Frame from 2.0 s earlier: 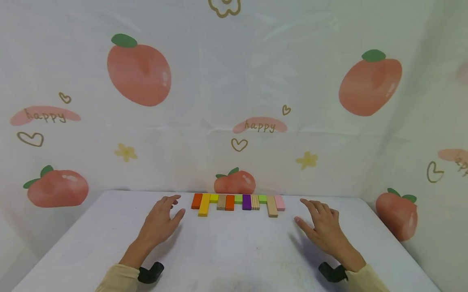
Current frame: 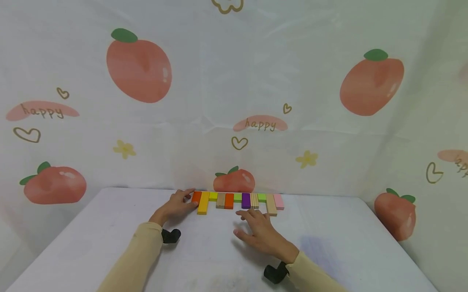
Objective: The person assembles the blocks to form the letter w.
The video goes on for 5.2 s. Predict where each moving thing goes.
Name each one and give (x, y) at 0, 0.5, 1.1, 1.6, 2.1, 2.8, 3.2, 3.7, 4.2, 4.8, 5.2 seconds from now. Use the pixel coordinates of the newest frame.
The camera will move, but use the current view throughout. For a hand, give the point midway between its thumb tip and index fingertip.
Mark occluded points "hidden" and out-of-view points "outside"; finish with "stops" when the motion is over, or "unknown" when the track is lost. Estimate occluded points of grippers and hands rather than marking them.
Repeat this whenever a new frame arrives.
orange rectangular block: (196, 198) (195, 200) (191, 205) (188, 208) stops
long yellow block: (203, 203) (203, 203) (203, 203) (203, 203) (202, 204) (202, 210) (201, 212) (202, 218) (203, 222) (202, 239) (202, 245)
left hand: (193, 199) (192, 203) (189, 207) (185, 210) stops
right hand: (233, 225) (227, 222) (210, 217) (199, 213) (197, 217) (197, 213) (197, 214) (197, 221) (197, 224) (198, 239) (197, 246)

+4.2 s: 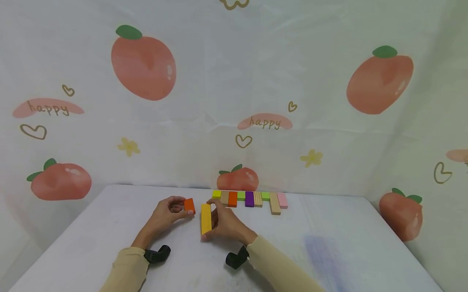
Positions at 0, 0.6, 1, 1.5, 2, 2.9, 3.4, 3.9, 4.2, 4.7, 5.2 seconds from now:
orange rectangular block: (189, 205) (190, 206) (190, 207) (191, 207) (191, 209) (195, 214) (202, 219) stops
long yellow block: (206, 220) (205, 237) (205, 243) (207, 247) stops
left hand: (185, 207) (186, 208) (186, 208) (187, 209) (188, 211) (192, 216) (199, 222) stops
right hand: (201, 222) (202, 236) (201, 244) (203, 246) stops

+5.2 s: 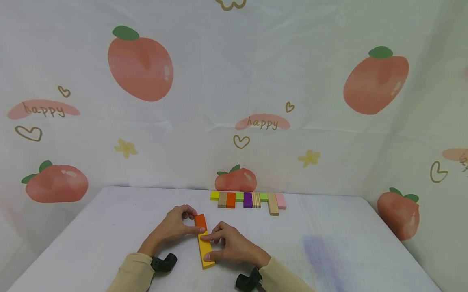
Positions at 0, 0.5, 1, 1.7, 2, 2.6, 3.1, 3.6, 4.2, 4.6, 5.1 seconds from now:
left hand: (197, 225) (197, 225) (197, 223) (204, 222) (203, 226) (205, 234) stops
right hand: (200, 250) (201, 248) (210, 235) (218, 225) (218, 226) (217, 227) (216, 227) (213, 206) (212, 197) stops

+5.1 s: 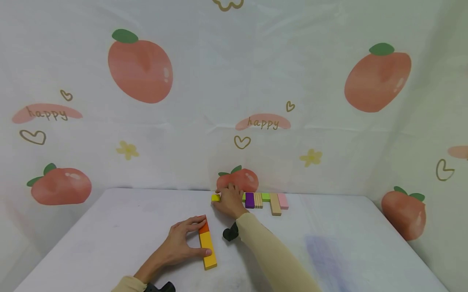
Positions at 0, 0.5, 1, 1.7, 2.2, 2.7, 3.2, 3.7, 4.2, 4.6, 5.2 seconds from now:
small yellow cube: (216, 198) (213, 198) (215, 212) (223, 255) (224, 265) (222, 271) stops
right hand: (212, 200) (208, 200) (208, 216) (217, 258) (218, 269) (216, 274) (216, 274) (217, 271) (227, 248) (229, 245) (230, 244)

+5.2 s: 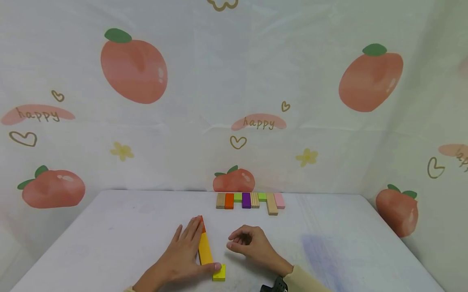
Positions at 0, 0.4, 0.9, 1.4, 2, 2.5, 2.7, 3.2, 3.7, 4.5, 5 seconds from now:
plain wooden block: (220, 201) (220, 201) (220, 201) (220, 201) (219, 202) (218, 204) (222, 211) (235, 239) (233, 253) stops
right hand: (226, 244) (226, 245) (226, 238) (219, 209) (216, 205) (216, 206) (219, 212) (231, 241) (229, 255) stops

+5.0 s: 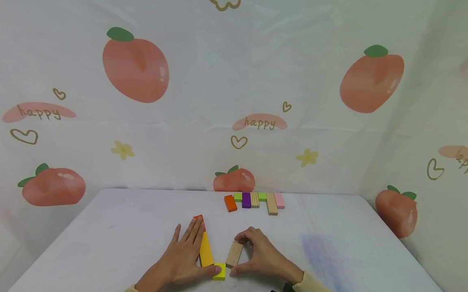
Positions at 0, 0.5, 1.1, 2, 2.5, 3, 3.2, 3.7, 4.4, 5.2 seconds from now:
orange rectangular block: (230, 204) (230, 204) (230, 204) (230, 204) (230, 204) (230, 204) (230, 204) (231, 204) (242, 217) (246, 230)
right hand: (230, 256) (234, 252) (248, 231) (248, 231) (247, 231) (236, 210) (229, 204) (226, 208) (236, 220) (239, 231)

